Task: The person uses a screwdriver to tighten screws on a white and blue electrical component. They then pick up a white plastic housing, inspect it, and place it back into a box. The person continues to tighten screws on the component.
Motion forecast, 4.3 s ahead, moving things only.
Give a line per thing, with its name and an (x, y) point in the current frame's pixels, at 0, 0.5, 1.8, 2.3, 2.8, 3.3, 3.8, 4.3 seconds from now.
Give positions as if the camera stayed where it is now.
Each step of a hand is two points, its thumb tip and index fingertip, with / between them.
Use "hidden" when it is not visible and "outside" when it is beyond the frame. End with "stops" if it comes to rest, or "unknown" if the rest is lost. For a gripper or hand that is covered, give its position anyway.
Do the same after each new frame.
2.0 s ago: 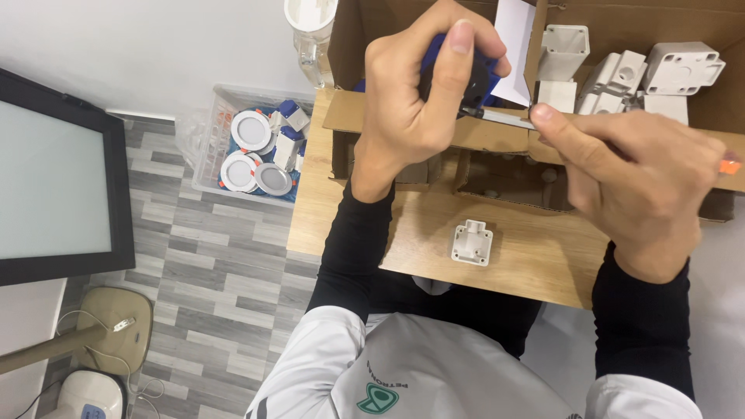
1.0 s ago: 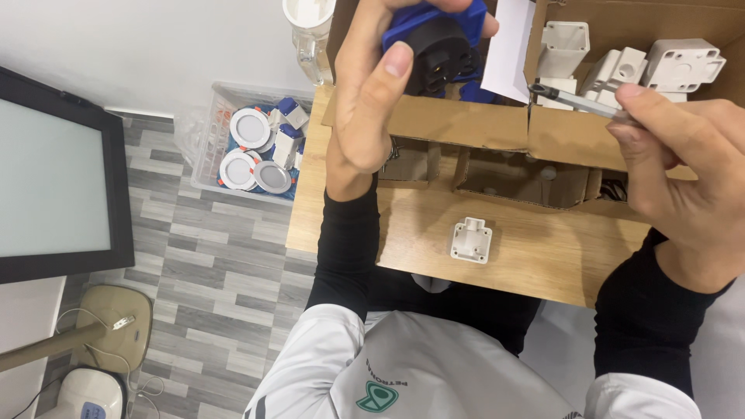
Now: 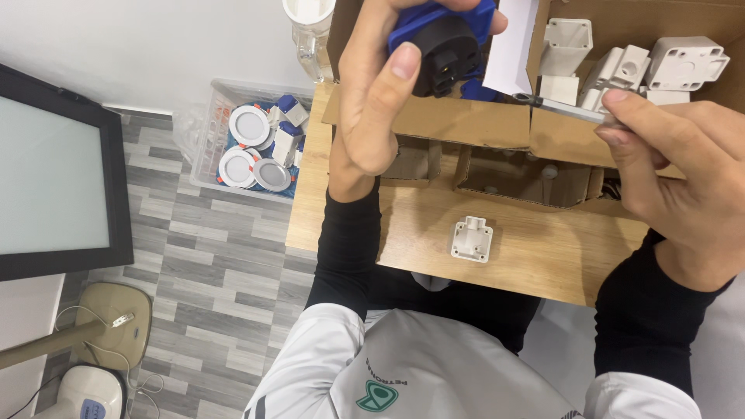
blue and black socket with flip lid: (442, 44) (449, 47) (454, 51) (452, 50) (456, 51) stops
orange-handled screwdriver: (646, 126) (638, 128) (635, 129) stops
left hand: (410, 47)/(461, 1) (421, 48)/(469, 2) (415, 54)/(477, 7) (407, 53)/(472, 11) (413, 53)/(479, 9) (417, 54)/(482, 11) stops
right hand: (609, 115)/(614, 98) (602, 117)/(608, 99) (598, 121)/(606, 100) stops

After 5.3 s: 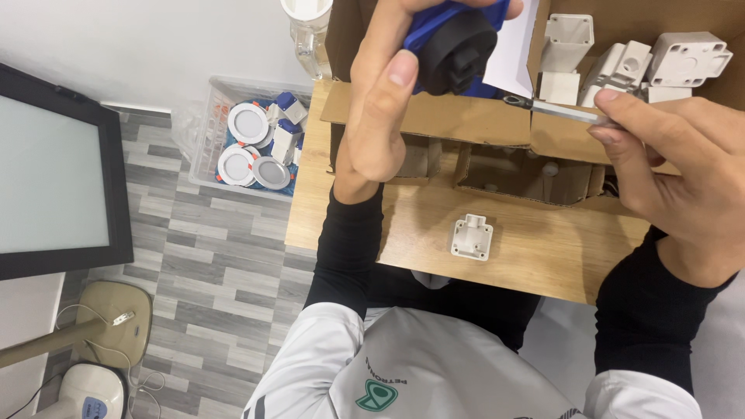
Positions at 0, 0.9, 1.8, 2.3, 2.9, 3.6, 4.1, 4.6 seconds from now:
blue and black socket with flip lid: (456, 44) (465, 43) (605, 109) (585, 130) (580, 143) (578, 116) stops
orange-handled screwdriver: (637, 127) (694, 104) (664, 178) (651, 210) outside (631, 182) stops
left hand: (412, 54)/outside (506, 96)/outside (590, 169)/(679, 36) (586, 94)/(669, 46) (564, 62)/(654, 112) (594, 81)/(656, 66) (601, 91)/(653, 66) (601, 96)/(650, 67)
right hand: (598, 117)/(605, 97) (652, 99)/(671, 69) (586, 134)/(660, 98) (561, 187)/(632, 108) (708, 182)/(633, 140) (560, 155)/(616, 111) (559, 159)/(618, 112) (560, 153)/(617, 107)

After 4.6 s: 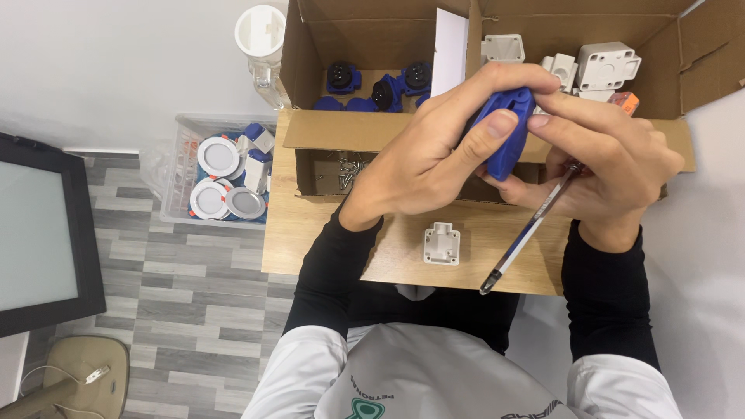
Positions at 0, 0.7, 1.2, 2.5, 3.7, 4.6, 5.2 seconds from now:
blue and black socket with flip lid: (504, 130) (503, 130) (502, 130) (499, 130) (504, 178) (502, 137) (506, 141)
orange-handled screwdriver: (565, 180) (563, 179) (564, 179) (564, 179) (611, 198) (572, 174) (594, 187)
left hand: (508, 115)/(551, 86) (509, 116)/(552, 85) (508, 116)/(550, 86) (512, 125)/(551, 88) (478, 150)/(540, 150) (512, 166)/(538, 63) (513, 178)/(525, 71)
right hand: (501, 162)/(540, 119) (504, 167)/(541, 121) (502, 167)/(540, 121) (503, 160)/(541, 118) (559, 198)/(561, 154) (492, 160)/(547, 115) (545, 165)/(555, 90)

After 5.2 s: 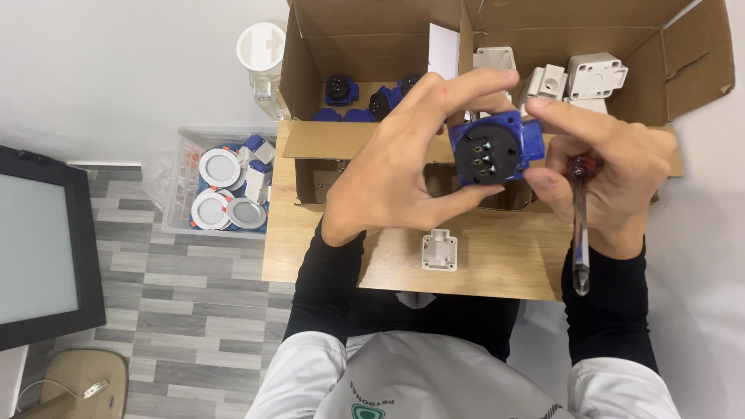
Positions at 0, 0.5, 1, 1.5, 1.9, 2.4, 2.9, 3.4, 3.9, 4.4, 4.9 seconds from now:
blue and black socket with flip lid: (495, 149) (509, 136) (512, 128) (504, 129) (487, 116) (366, 77) (356, 60) (367, 83) stops
orange-handled screwdriver: (580, 192) (593, 196) (592, 199) (586, 194) (578, 189) (539, 205) (466, 244) (458, 244) (469, 247) (560, 219) (593, 223)
white plastic housing: (439, 250) (439, 250) (439, 250) (439, 250) (439, 250) (439, 250) (431, 251) (431, 251) (427, 251) (496, 170) (538, 150)
left hand: (502, 184)/(507, 84) (513, 185)/(511, 74) (505, 166)/(510, 90) (508, 164)/(523, 90) (483, 143)/(501, 99) (355, 57)/(363, 1) (394, 71)/(365, 47) (357, 28)/outside (368, 39)/(345, 23) (444, 104)/(435, 63) (519, 179)/(537, 102)
right hand: (533, 171)/(541, 100) (552, 138)/(551, 121) (550, 166)/(560, 85) (527, 145)/(547, 131) (524, 126)/(551, 112) (484, 203)/(483, 174) (446, 277)/(424, 236) (444, 271)/(426, 235) (449, 267)/(423, 231) (512, 197)/(511, 149) (511, 186)/(580, 144)

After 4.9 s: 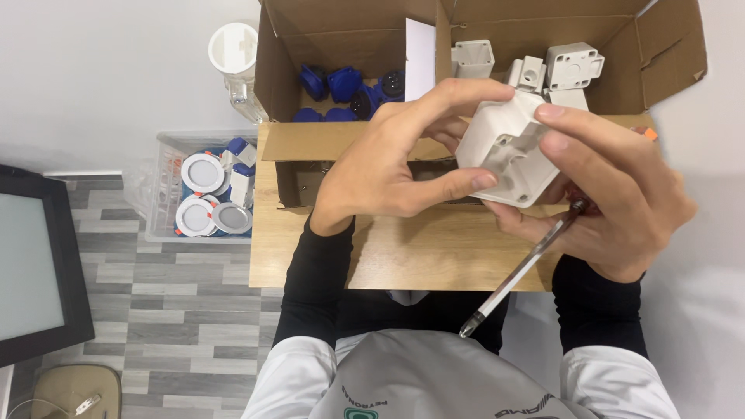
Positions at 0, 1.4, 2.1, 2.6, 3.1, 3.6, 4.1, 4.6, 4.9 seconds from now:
orange-handled screwdriver: (570, 218) (567, 220) (557, 218) (553, 220) (548, 220) stops
white plastic housing: (509, 149) (499, 153) (493, 151) (491, 153) (488, 151) (486, 148) (491, 155) (499, 155) (499, 152)
left hand: (495, 177)/(509, 98) (468, 176)/(498, 112) (452, 175)/(496, 122) (446, 177)/(499, 120) (452, 168)/(495, 123) (453, 172)/(497, 119) (462, 173)/(498, 122) (470, 176)/(509, 126) (476, 174)/(510, 124)
right hand: (490, 183)/(553, 139) (483, 187)/(547, 160) (471, 176)/(537, 168) (470, 172)/(516, 179) (464, 183)/(542, 180) (466, 172)/(540, 174) (467, 187)/(550, 184) (480, 182)/(560, 186) (479, 182)/(528, 183)

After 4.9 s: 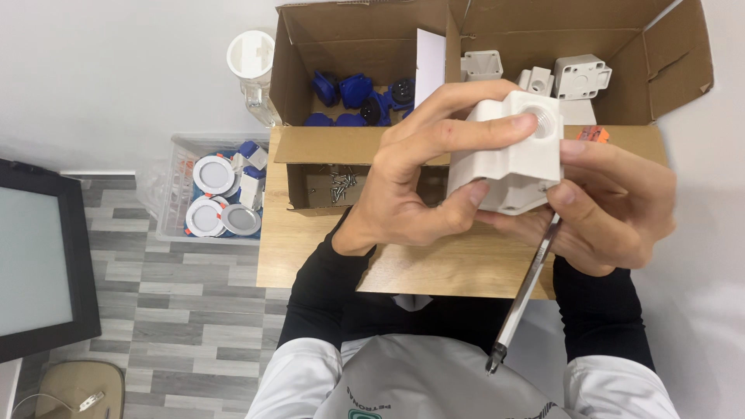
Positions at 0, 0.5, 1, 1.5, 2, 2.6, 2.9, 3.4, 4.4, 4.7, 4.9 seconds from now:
orange-handled screwdriver: (553, 227) (548, 227) (545, 225) (546, 225) (546, 224) (553, 218) (578, 208) (561, 201) (712, 202) (707, 202) (663, 190)
white plastic housing: (506, 152) (504, 152) (503, 150) (505, 150) (505, 146) (511, 147) (497, 125) (494, 133) (458, 119) (445, 115) (464, 105)
left hand: (484, 176)/(517, 127) (484, 177)/(518, 130) (484, 174)/(521, 130) (486, 174)/(521, 129) (480, 171)/(523, 123) (469, 176)/(510, 93) (484, 176)/(487, 103) (479, 154)/(451, 114) (459, 173)/(427, 74) (452, 149)/(436, 56) (479, 140)/(464, 57)
right hand: (486, 186)/(534, 187) (479, 182)/(562, 192) (481, 181)/(560, 193) (492, 177)/(561, 193) (492, 180)/(555, 182) (512, 158)/(526, 181) (526, 185)/(571, 153) (503, 153)/(550, 142) (731, 114)/(729, 86) (724, 112)/(718, 81) (655, 119)/(653, 93)

